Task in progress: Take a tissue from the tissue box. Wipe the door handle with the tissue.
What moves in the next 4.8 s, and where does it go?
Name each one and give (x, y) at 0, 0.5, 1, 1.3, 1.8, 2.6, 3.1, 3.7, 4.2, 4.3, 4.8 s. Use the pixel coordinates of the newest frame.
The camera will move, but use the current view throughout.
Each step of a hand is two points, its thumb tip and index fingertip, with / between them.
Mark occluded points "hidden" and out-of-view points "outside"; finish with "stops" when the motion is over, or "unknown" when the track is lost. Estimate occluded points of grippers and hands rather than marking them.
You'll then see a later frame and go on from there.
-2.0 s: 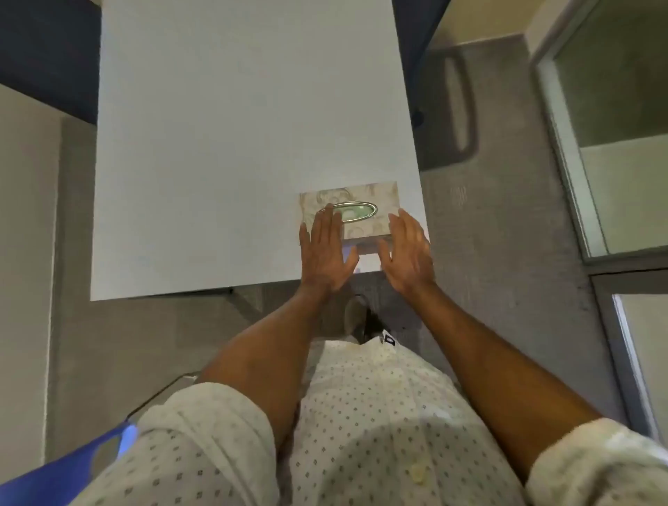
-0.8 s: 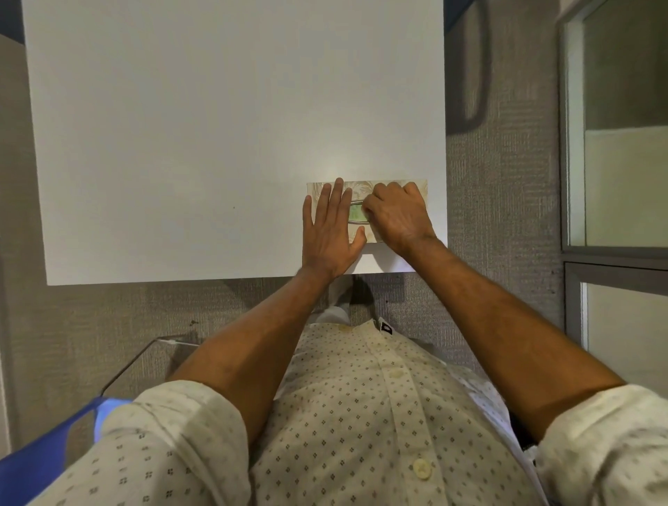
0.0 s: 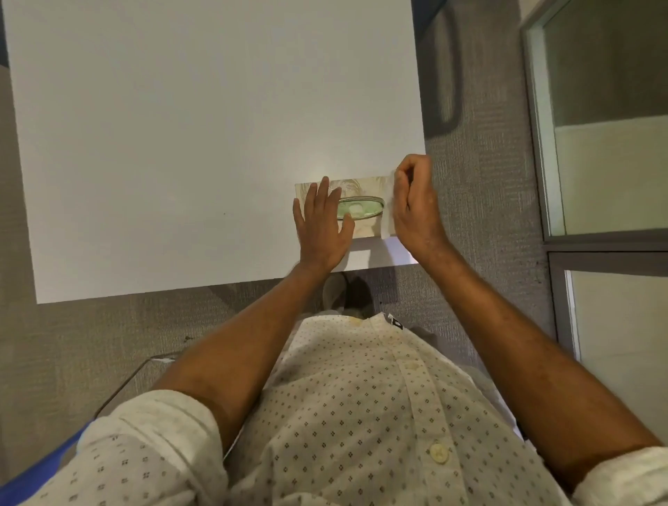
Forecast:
white paper tissue: (387, 212) (512, 223) outside outside outside outside outside outside outside outside outside
left hand: (344, 213)/(336, 192) (533, 201)/(525, 212) outside outside outside outside outside outside outside outside outside
right hand: (402, 173)/(397, 175) (563, 190)/(559, 188) outside outside outside outside outside outside outside outside outside

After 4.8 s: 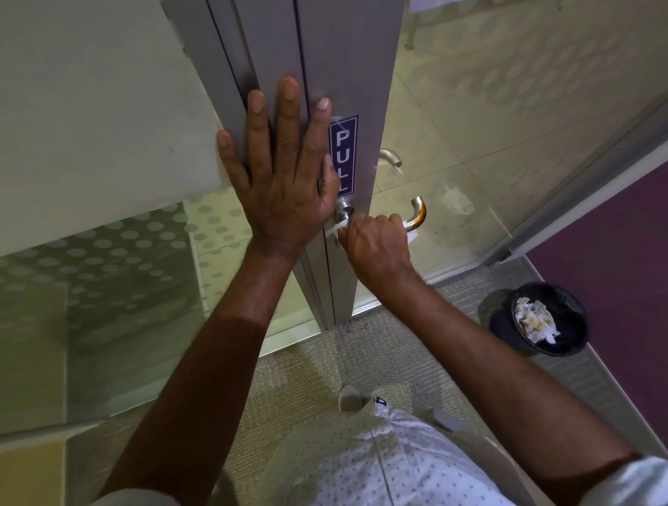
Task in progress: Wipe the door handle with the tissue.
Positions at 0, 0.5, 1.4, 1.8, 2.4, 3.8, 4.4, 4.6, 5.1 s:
white paper tissue: (360, 226) (352, 238) (367, 238) (347, 235) (360, 238) (392, 217) (385, 220) (399, 229) (386, 236)
right hand: (352, 233)/(357, 230) (357, 234)/(363, 229) (378, 236)/(372, 228) (345, 236)/(379, 239) (366, 235)/(378, 229) (390, 225)/(384, 216) (381, 211)/(402, 227) (396, 224)/(395, 218) (378, 235)/(403, 227)

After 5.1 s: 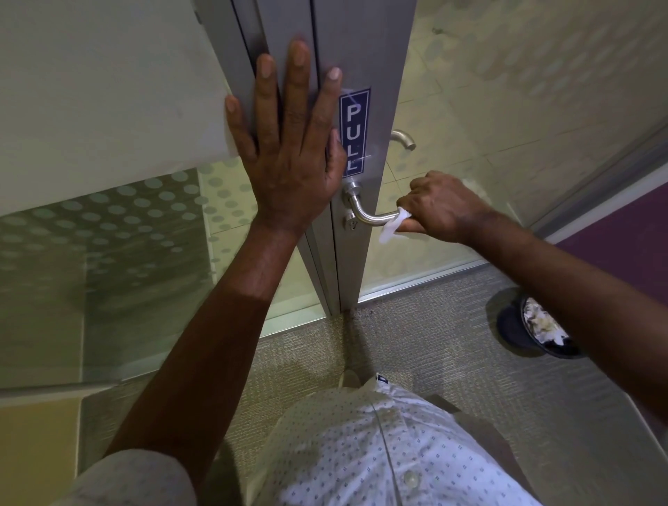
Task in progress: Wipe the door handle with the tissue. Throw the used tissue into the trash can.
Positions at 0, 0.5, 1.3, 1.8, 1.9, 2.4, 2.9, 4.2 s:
white paper tissue: (396, 223) (411, 202) (420, 200) (416, 203) (419, 202) (389, 215) (328, 226) (636, 278)
left hand: (320, 112)/(307, 62) (319, 114)/(305, 67) (317, 116)/(305, 69) (318, 116)/(307, 70) (319, 116)/(307, 69) (314, 117)/(303, 70) (311, 118)/(299, 69) (596, 252)/(611, 229)
right hand: (388, 221)/(414, 215) (419, 199)/(408, 198) (423, 185)/(419, 182) (415, 174)/(406, 188) (420, 170)/(409, 190) (405, 206)/(386, 204) (343, 211)/(326, 218) (646, 286)/(640, 274)

